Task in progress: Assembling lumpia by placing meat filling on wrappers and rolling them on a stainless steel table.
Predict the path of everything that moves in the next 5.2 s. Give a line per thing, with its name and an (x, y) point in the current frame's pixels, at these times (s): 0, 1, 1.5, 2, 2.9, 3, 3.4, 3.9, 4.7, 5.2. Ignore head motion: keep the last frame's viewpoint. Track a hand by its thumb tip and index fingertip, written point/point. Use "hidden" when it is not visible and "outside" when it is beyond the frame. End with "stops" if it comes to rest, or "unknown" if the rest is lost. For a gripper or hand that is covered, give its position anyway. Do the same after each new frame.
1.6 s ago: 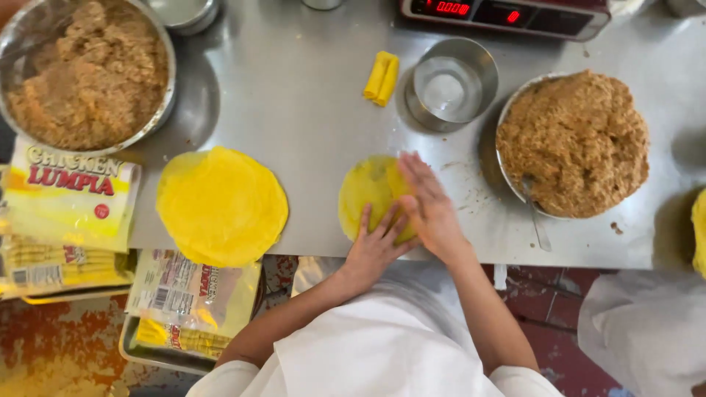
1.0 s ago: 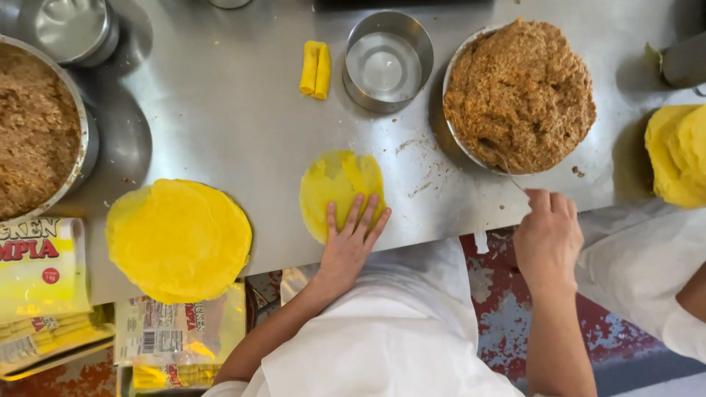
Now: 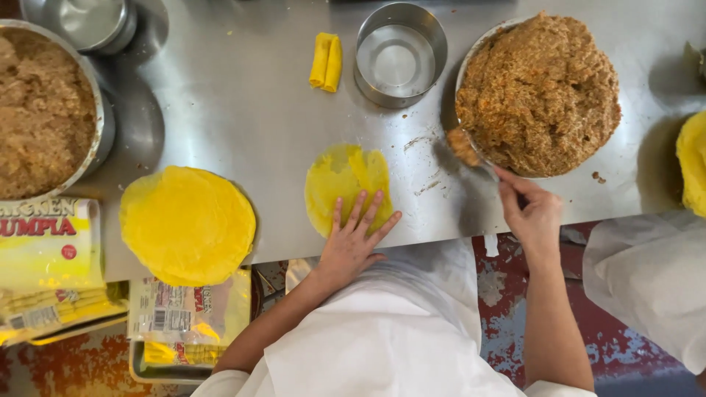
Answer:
yellow lumpia wrapper: (347, 191) (347, 191) (347, 191) (349, 178) (357, 169) (355, 170) (360, 174) (353, 171) (355, 163) (357, 155)
metal fork: (488, 165) (432, 197) (499, 164) (508, 179) stops
left hand: (384, 255)/(402, 214) (353, 246)/(337, 237) (360, 232)/(356, 231) (343, 212)/(346, 203) (340, 203)/(345, 196) (346, 203)/(355, 198) (370, 208)/(376, 195) (351, 201)/(356, 179) (353, 176)/(352, 173) (354, 163)/(356, 131)
right hand: (503, 189)/(495, 175) (476, 215)/(451, 199) (471, 188)/(474, 167) (363, 209)/(359, 202) (353, 204)/(352, 193) (370, 205)/(365, 198) (382, 195)/(380, 195) (360, 202)/(358, 196) (371, 179)/(365, 177) (375, 162)/(372, 146)

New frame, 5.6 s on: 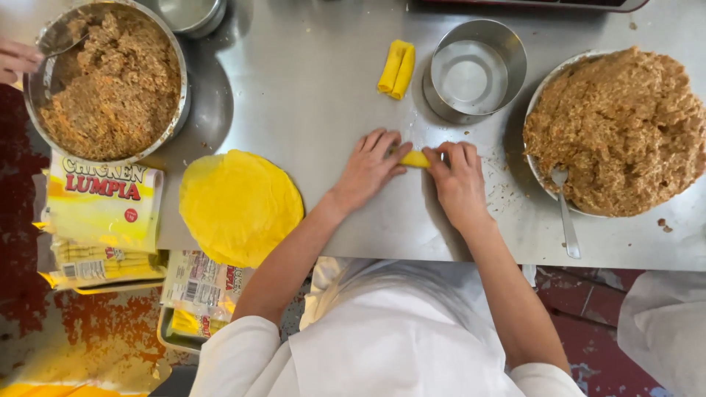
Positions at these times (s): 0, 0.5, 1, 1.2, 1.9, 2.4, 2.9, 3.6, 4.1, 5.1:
yellow lumpia wrapper: (416, 159) (417, 190) (398, 63) stops
yellow lumpia wrapper: hidden hidden hidden hidden (259, 189) (390, 195) (397, 201) (394, 226) (397, 232) (461, 223)
yellow lumpia wrapper: hidden hidden hidden hidden (265, 186) (392, 192) (390, 201) (392, 221) (391, 224) (315, 211)
left hand: (406, 170)/(411, 147) (414, 202)/(413, 180) (403, 54)/(394, 48) (380, 67)/(372, 51) (266, 208)/(269, 202) (350, 207)/(344, 189) (386, 211)/(387, 218) (387, 210)/(386, 203) (402, 237)/(386, 199) (287, 187)/(300, 187)
right hand: (429, 167)/(426, 153) (426, 185)/(423, 179) (428, 192)/(425, 178) (427, 191)/(424, 176) (419, 198)/(417, 181) (439, 196)/(448, 170) (396, 221)/(401, 212) (396, 244)/(410, 201) (415, 220)/(406, 218) (467, 187)/(463, 210)

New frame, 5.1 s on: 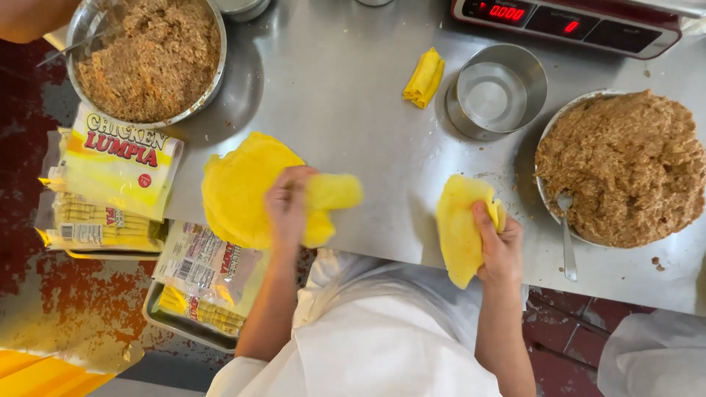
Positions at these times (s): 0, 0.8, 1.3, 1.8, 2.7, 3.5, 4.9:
metal fork: (567, 235) (567, 235) (567, 235) (567, 235) (587, 238) (565, 230) (574, 213)
yellow lumpia wrapper: (466, 228) (425, 161) (421, 193) (424, 198) stops
yellow lumpia wrapper: (322, 203) (257, 189) stops
left hand: (301, 173)/(314, 174) (423, 193)/(426, 193) (423, 245)/(435, 210) (404, 227)/(395, 181) (400, 228)/(393, 180) (402, 225)/(393, 180) (373, 208)/(382, 182)
right hand: (476, 195)/(469, 217) (500, 146)/(486, 132) (447, 159)/(455, 124) (387, 190)/(400, 149) (594, 293)/(599, 267) (581, 271)/(570, 245) (597, 250)/(576, 224)

